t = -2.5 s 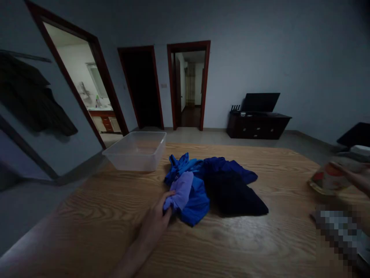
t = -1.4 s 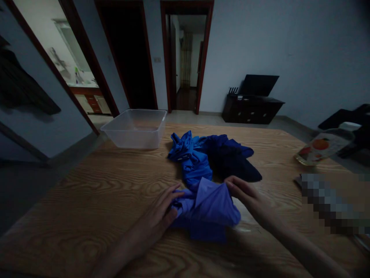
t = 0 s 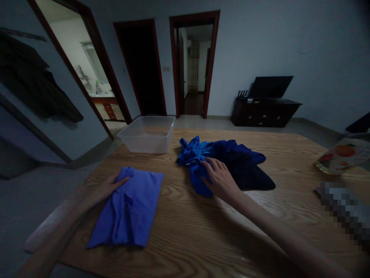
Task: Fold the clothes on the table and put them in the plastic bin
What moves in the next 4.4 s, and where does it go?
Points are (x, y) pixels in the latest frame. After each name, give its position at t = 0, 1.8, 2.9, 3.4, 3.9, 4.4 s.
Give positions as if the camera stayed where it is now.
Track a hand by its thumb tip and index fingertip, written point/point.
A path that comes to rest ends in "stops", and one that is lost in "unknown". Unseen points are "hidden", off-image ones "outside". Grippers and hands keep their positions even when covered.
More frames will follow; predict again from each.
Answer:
light purple garment: (128, 207) (139, 185) stops
royal blue garment: (201, 178) (120, 192) (108, 212) stops
crumpled royal blue garment: (191, 150) (189, 151) (115, 188) stops
bright blue printed T-shirt: (206, 147) (206, 147) (206, 147) (196, 161) (185, 200) (186, 201)
left hand: (132, 177)/(131, 176) (126, 173)/(120, 163) (118, 177)/(116, 171) (161, 174)/(159, 161) (175, 186)/(173, 180) (180, 216)/(180, 208)
right hand: (202, 177)/(199, 166) (201, 167)/(188, 155) (137, 199)/(133, 191) (199, 149)/(195, 148) (196, 172)/(193, 171) (204, 197)/(189, 193)

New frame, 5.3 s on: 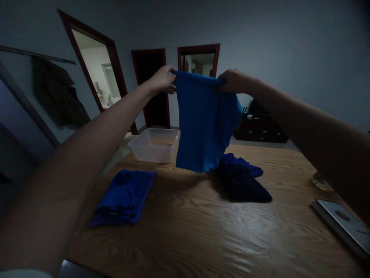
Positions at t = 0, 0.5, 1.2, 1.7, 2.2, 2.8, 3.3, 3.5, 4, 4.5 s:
bright blue printed T-shirt: (205, 120) (201, 171) (193, 229) (197, 222) (197, 222) (194, 227) (222, 216) (222, 216) (221, 201) (224, 222)
navy blue garment: (237, 164) (237, 164) (237, 164) (225, 163) (227, 157) stops
black garment: (246, 187) (246, 187) (246, 187) (246, 171) (251, 165) stops
left hand: (176, 73)/(176, 75) (160, 200)/(171, 198) (180, 233)/(186, 214) (191, 230)/(193, 206) (212, 205)/(208, 187) (201, 178)/(200, 173) (192, 182)/(190, 178) (190, 183)/(189, 179) (198, 161)/(194, 161) (176, 186)/(182, 182)

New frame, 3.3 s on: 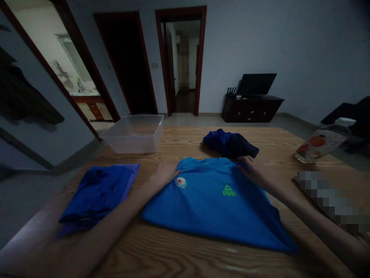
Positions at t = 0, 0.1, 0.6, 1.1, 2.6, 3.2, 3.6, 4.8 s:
light purple garment: (128, 179) (128, 179) (128, 179) (128, 179) hidden hidden (213, 140) hidden
royal blue garment: (84, 217) (84, 217) hidden hidden hidden hidden (209, 136) hidden
crumpled royal blue garment: (95, 192) (95, 192) (95, 192) (95, 192) hidden hidden (205, 130) hidden
bright blue printed T-shirt: (211, 201) (212, 201) (209, 188) (212, 208) (209, 200) (209, 200) (209, 200) (253, 31)
navy blue garment: (217, 141) (217, 141) (217, 141) (217, 141) (234, 135) (234, 135) (234, 134) hidden
black garment: (242, 146) (242, 146) (242, 146) (242, 146) (264, 145) (264, 144) (265, 143) hidden
left hand: (179, 171)/(178, 166) (178, 172)/(176, 167) (183, 148)/(179, 149) (159, 179)/(166, 174) unknown
right hand: (240, 165)/(238, 162) (235, 174)/(236, 168) (239, 154)/(237, 157) (258, 222)/(244, 216) (237, 143)/(237, 133) (238, 145)/(238, 134) (238, 148)/(240, 134) unknown

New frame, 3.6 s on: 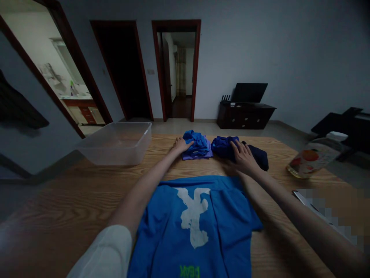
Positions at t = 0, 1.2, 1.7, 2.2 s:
bright blue printed T-shirt: (195, 224) (217, 28) (200, 165) (177, 239)
left hand: (194, 144)/(191, 139) outside outside/(3, 171) outside/(109, 260)

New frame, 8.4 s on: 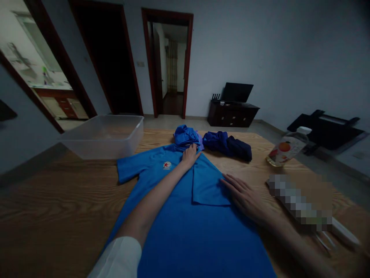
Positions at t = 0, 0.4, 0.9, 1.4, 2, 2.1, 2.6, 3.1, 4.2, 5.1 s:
bright blue printed T-shirt: (185, 216) (178, 206) (176, 206) (173, 203) (183, 210) (184, 209) (183, 206) (185, 204) (182, 206) (187, 179)
left hand: (201, 151)/(198, 148) (135, 164)/(134, 161) (123, 164)/(122, 164) (125, 151)/(124, 149) (157, 200)/(162, 193) (154, 177)/(156, 173) (151, 171)/(150, 169) (180, 151)/(178, 150) (175, 139)/(177, 138) (174, 114)/(175, 111)
right hand: (231, 193)/(221, 180) (222, 195)/(214, 180) (167, 151)/(162, 146) (163, 146)/(164, 143) (183, 154)/(174, 153) (184, 153)/(174, 152) (180, 147)/(180, 145) (195, 152)/(196, 151) unknown

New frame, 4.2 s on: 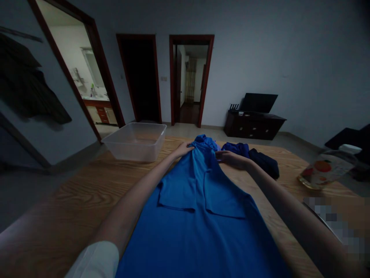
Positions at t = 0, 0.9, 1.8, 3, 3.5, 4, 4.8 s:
bright blue printed T-shirt: (199, 216) (207, 189) (202, 199) (204, 200) (206, 211) (204, 216) (202, 217)
left hand: (195, 148)/(197, 148) (196, 125)/(197, 122) (183, 219)/(187, 219) (171, 160)/(170, 158) (155, 197)/(151, 196) (154, 234)/(150, 223) (188, 219)/(188, 195)

